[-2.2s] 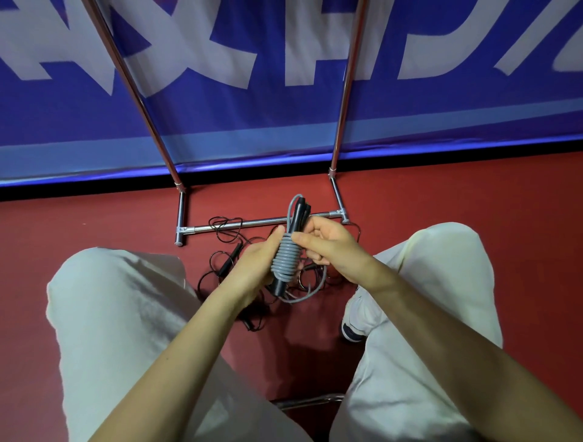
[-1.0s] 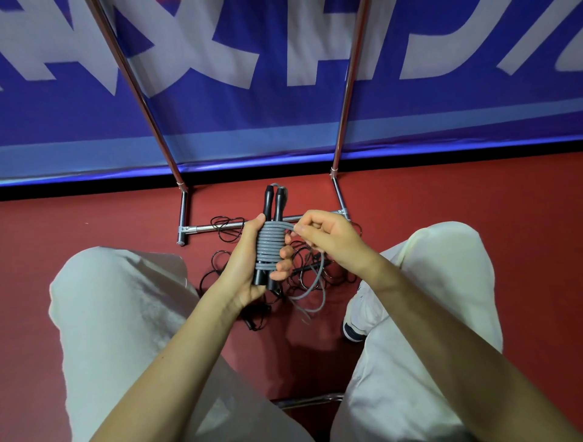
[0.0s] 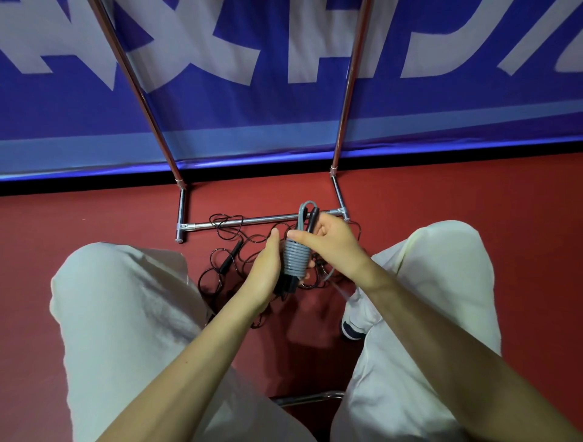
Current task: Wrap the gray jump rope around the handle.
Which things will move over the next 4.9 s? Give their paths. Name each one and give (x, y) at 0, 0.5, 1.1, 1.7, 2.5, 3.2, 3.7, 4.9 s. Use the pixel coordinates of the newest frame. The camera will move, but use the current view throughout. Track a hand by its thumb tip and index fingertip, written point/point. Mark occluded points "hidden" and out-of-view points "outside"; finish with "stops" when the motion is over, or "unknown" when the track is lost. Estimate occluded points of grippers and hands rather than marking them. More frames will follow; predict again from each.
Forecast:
gray jump rope with black handles: (297, 253) (287, 254) (283, 249) (288, 265) (282, 251) (277, 253) (278, 263) (288, 256)
left hand: (278, 229)/(311, 254) (284, 221)/(299, 246) (278, 219)/(290, 244) (279, 219)/(315, 276) (276, 222)/(298, 245) (273, 220)/(291, 247) (290, 215)/(301, 268) (281, 225)/(305, 248)
right hand: (285, 232)/(307, 236) (303, 236)/(294, 244) (302, 234)/(302, 243) (289, 242)/(287, 244) (299, 231)/(296, 243) (298, 241)/(312, 248) (291, 241)/(280, 232) (300, 231)/(307, 244)

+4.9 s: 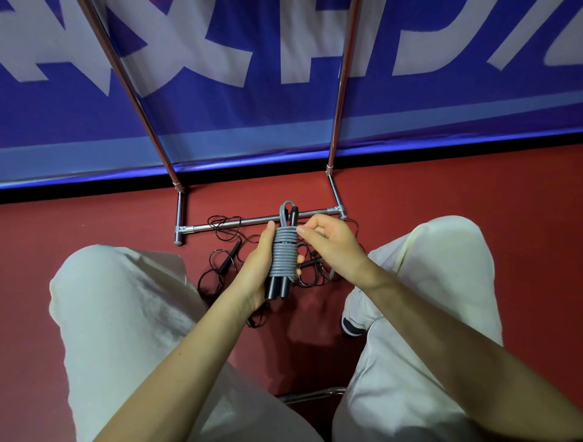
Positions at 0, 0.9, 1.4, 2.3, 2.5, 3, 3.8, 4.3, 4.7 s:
gray jump rope with black handles: (284, 252) (279, 247) (284, 245) (293, 249) (289, 235) (291, 241) (281, 247) (282, 265) (293, 251)
left hand: (277, 222)/(301, 244) (273, 219)/(298, 237) (280, 213)/(305, 233) (282, 227)/(308, 244) (277, 219)/(307, 228) (277, 212)/(313, 248) (278, 211)/(295, 233) (284, 215)/(303, 277) (280, 221)/(300, 246)
right hand: (295, 227)/(302, 239) (298, 229)/(302, 236) (305, 223)/(313, 227) (297, 221)/(310, 231) (305, 210)/(310, 224) (309, 213)/(297, 217) (300, 224)/(302, 229) (293, 236)/(280, 230) (296, 224)/(308, 234)

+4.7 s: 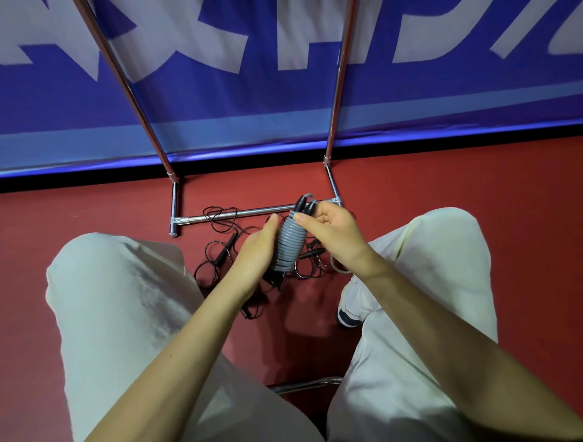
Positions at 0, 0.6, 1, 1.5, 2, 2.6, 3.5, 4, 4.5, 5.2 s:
gray jump rope with black handles: (290, 243) (278, 239) (273, 240) (275, 245) (286, 250) (275, 239) (286, 253) (271, 239) (275, 246) (262, 243)
left hand: (276, 213)/(296, 238) (270, 204)/(296, 239) (273, 200)/(287, 245) (278, 205)/(290, 248) (269, 206)/(308, 250) (264, 199)/(280, 242) (282, 207)/(310, 257) (265, 199)/(284, 234) (273, 196)/(289, 241) (286, 213)/(272, 238)
right hand: (292, 216)/(305, 226) (295, 216)/(305, 223) (304, 211)/(310, 220) (300, 215)/(301, 219) (292, 215)/(303, 226) (295, 221)/(296, 227) (287, 226)/(296, 230) (298, 211)/(297, 238) (301, 210)/(298, 204) (292, 233)/(291, 243)

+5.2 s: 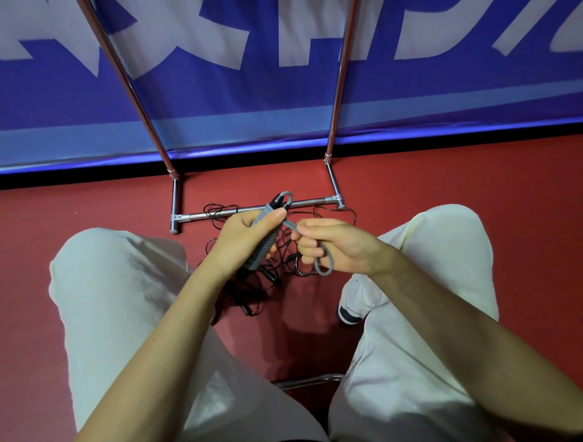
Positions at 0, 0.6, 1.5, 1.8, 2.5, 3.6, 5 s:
gray jump rope with black handles: (264, 239) (277, 257) (288, 247) (294, 252) (295, 250) (295, 244) (288, 245)
left hand: (288, 209)/(274, 234) (289, 201)/(306, 263) (287, 201)/(311, 225) (297, 215)/(303, 248) (293, 209)/(314, 234) (281, 205)/(304, 214) (272, 202)/(297, 232)
right hand: (294, 229)/(293, 239) (291, 223)/(281, 215) (305, 206)/(301, 209) (310, 205)/(290, 209) (328, 188)/(310, 186) (306, 201)/(314, 209) (301, 204)/(296, 206)

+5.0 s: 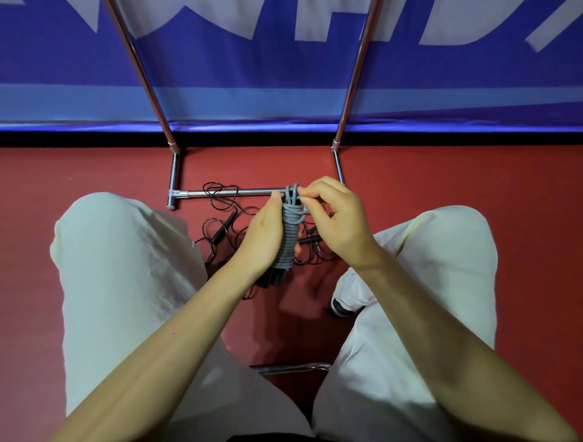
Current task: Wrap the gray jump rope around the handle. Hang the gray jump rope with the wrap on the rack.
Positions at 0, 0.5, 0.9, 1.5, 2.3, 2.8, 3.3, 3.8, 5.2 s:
gray jump rope with black handles: (288, 236) (294, 235) (299, 236) (290, 226) (293, 226) outside outside outside hidden
left hand: (275, 189)/(299, 223) (278, 197)/(306, 204) (287, 201)/(298, 186) (280, 192)/(287, 173) (284, 167)/(304, 189) outside outside outside (252, 206)/(255, 215)
right hand: (307, 194)/(301, 195) (303, 195)/(295, 190) (305, 195)/(307, 180) (297, 194)/(294, 193) (309, 170)/(305, 169) outside outside outside (313, 213)/(307, 220)

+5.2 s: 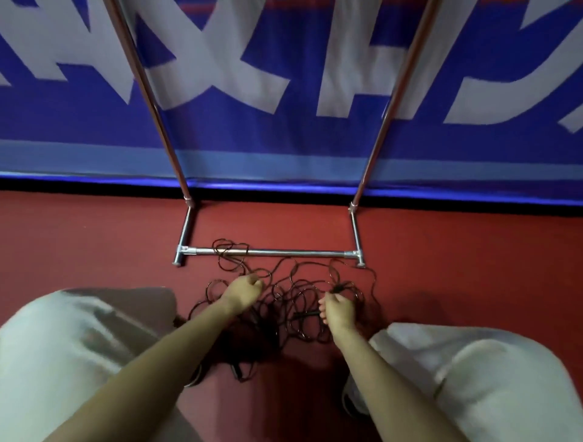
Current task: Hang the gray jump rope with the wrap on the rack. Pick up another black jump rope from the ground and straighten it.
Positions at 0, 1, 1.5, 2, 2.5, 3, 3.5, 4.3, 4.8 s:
black jump rope: (296, 296) (274, 301) (300, 260) (298, 227) (304, 280) (262, 275) (295, 283) (254, 280) (320, 292)
left hand: (258, 283)/(262, 292) (268, 303)/(273, 307) (259, 234)/(231, 251) (191, 227)/(196, 243) (295, 270)/(312, 302) (134, 229)/(137, 247) (243, 257)/(252, 249) (121, 230)/(120, 243) (242, 259)/(241, 245)
right hand: (326, 296)/(319, 306) (282, 306)/(279, 314) (322, 282)/(347, 298) (424, 226)/(419, 241) (327, 260)/(319, 278) (361, 329)/(379, 346) (376, 257)/(371, 268) (361, 324)/(385, 345) (374, 256)/(368, 260)

